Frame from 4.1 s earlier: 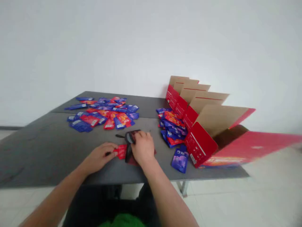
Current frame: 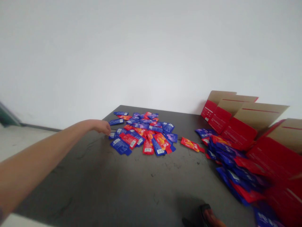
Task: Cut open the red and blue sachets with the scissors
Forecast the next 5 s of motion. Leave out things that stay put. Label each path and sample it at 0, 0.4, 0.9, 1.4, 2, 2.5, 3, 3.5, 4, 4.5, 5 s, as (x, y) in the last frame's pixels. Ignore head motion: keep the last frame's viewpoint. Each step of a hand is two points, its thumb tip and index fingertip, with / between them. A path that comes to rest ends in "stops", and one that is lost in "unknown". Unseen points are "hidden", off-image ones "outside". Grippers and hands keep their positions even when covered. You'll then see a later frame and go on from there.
dark red and black cloth: hidden hidden hidden hidden outside (192, 219) (197, 217) (194, 207) (188, 197) (192, 206) (182, 207)
blue sachet: (120, 145) (120, 145) (110, 140) (90, 148) (148, 187) (155, 186) (158, 189) (158, 192) (157, 197) stops

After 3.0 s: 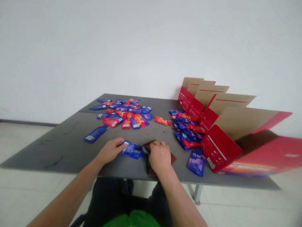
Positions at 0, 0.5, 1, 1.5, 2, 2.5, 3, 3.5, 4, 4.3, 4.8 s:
dark red and black cloth: (152, 157) (151, 152) (147, 146) (149, 151) (142, 152) (141, 153) (141, 153) (139, 155) (137, 156) (149, 166) (161, 164)
blue sachet: (131, 149) (131, 151) (130, 154) (130, 153) (129, 153) (129, 154) (129, 154) (128, 155) (127, 155) (130, 153) (129, 157)
left hand: (127, 145)/(123, 148) (127, 145)/(123, 149) (126, 145)/(125, 148) (127, 146)/(126, 148) (127, 146)/(126, 147) (127, 147)/(127, 147) (126, 147)/(127, 147) (127, 147)/(128, 146) (128, 147)/(128, 146) (128, 146)/(128, 146) (113, 155)/(118, 148)
right hand: (148, 148)/(146, 149) (148, 145)/(148, 146) (145, 143)/(144, 144) (146, 148)/(144, 148) (141, 148)/(140, 148) (142, 150)/(140, 148) (141, 150)/(140, 149) (140, 153)/(139, 150) (140, 154)/(139, 151) (148, 160)/(146, 159) (161, 158)/(158, 158)

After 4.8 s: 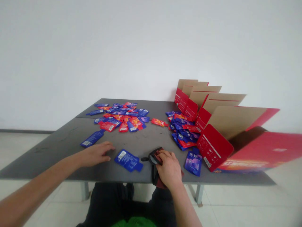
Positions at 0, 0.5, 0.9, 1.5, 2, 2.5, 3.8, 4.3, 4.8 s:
dark red and black cloth: (159, 165) (159, 166) (158, 166) (155, 162) (145, 145) (148, 144) (135, 152) (142, 147) (142, 146)
blue sachet: (127, 160) (129, 160) (132, 152) (131, 145) (131, 151) (132, 151) (125, 155) (129, 153) (129, 152)
left hand: (111, 158)/(117, 152) (119, 167)/(128, 155) (127, 155)/(129, 152) (129, 149)/(129, 150) (128, 153)/(122, 161) (128, 152)/(121, 160) stops
right hand: (159, 159)/(157, 159) (160, 161)/(157, 160) (159, 160)/(157, 159) (156, 158)/(152, 153) (144, 141)/(144, 142) (146, 139)/(146, 139) (136, 146)/(136, 145) (142, 142)/(142, 143) (142, 142)/(143, 142)

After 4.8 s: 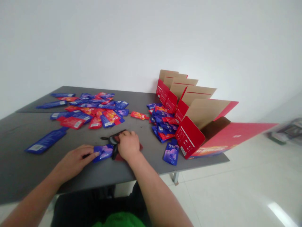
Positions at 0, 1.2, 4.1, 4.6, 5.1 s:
dark red and black cloth: (119, 144) (113, 152) (127, 165) stops
blue sachet: (46, 141) (46, 141) (46, 139) (47, 137) (52, 144)
left hand: (99, 155)/(93, 161) (100, 153)/(95, 161) (48, 151)/(41, 150) (36, 145)/(44, 142) (45, 148)/(44, 148)
right hand: (119, 140)/(120, 140) (115, 145)/(115, 143) (132, 163)/(126, 154) stops

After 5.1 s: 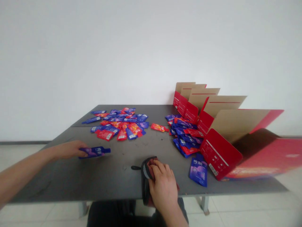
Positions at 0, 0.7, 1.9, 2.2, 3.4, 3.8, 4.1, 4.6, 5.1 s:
dark red and black cloth: (150, 178) (130, 163) (141, 163) (138, 165) (149, 159) (147, 159) (130, 170) stops
blue sachet: (93, 152) hidden (128, 169) (125, 170) (132, 168) (131, 168) hidden hidden hidden
left hand: (87, 155)/(86, 155) (132, 160)/(133, 157) (130, 165)/(131, 164) (129, 172)/(133, 163) (129, 174)/(134, 163) (129, 173)/(133, 164) (128, 174)/(132, 165) stops
right hand: (155, 177)/(149, 167) (131, 163)/(129, 156) (139, 159)/(140, 157) (137, 161)/(137, 157) (148, 156)/(148, 155) (145, 157)/(145, 157) (133, 164)/(133, 163) stops

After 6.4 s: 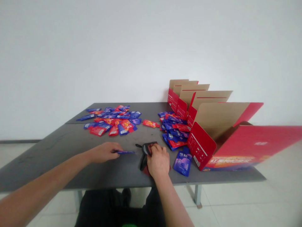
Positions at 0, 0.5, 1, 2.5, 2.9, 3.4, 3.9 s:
dark red and black cloth: (148, 157) (140, 157) (130, 157) (135, 149) (126, 154) (122, 158) (120, 161)
blue sachet: (123, 152) (121, 151) (116, 158) (119, 159) (115, 160) (113, 161) (112, 163)
left hand: (118, 155)/(122, 156) (121, 153)/(122, 153) (114, 159)/(118, 154) (114, 166)/(116, 154) stops
right hand: (150, 153)/(150, 150) (141, 154)/(138, 149) (131, 150)/(132, 149) (133, 143)/(135, 144) (126, 150)/(127, 150) (122, 154)/(123, 152) (121, 154)/(122, 154)

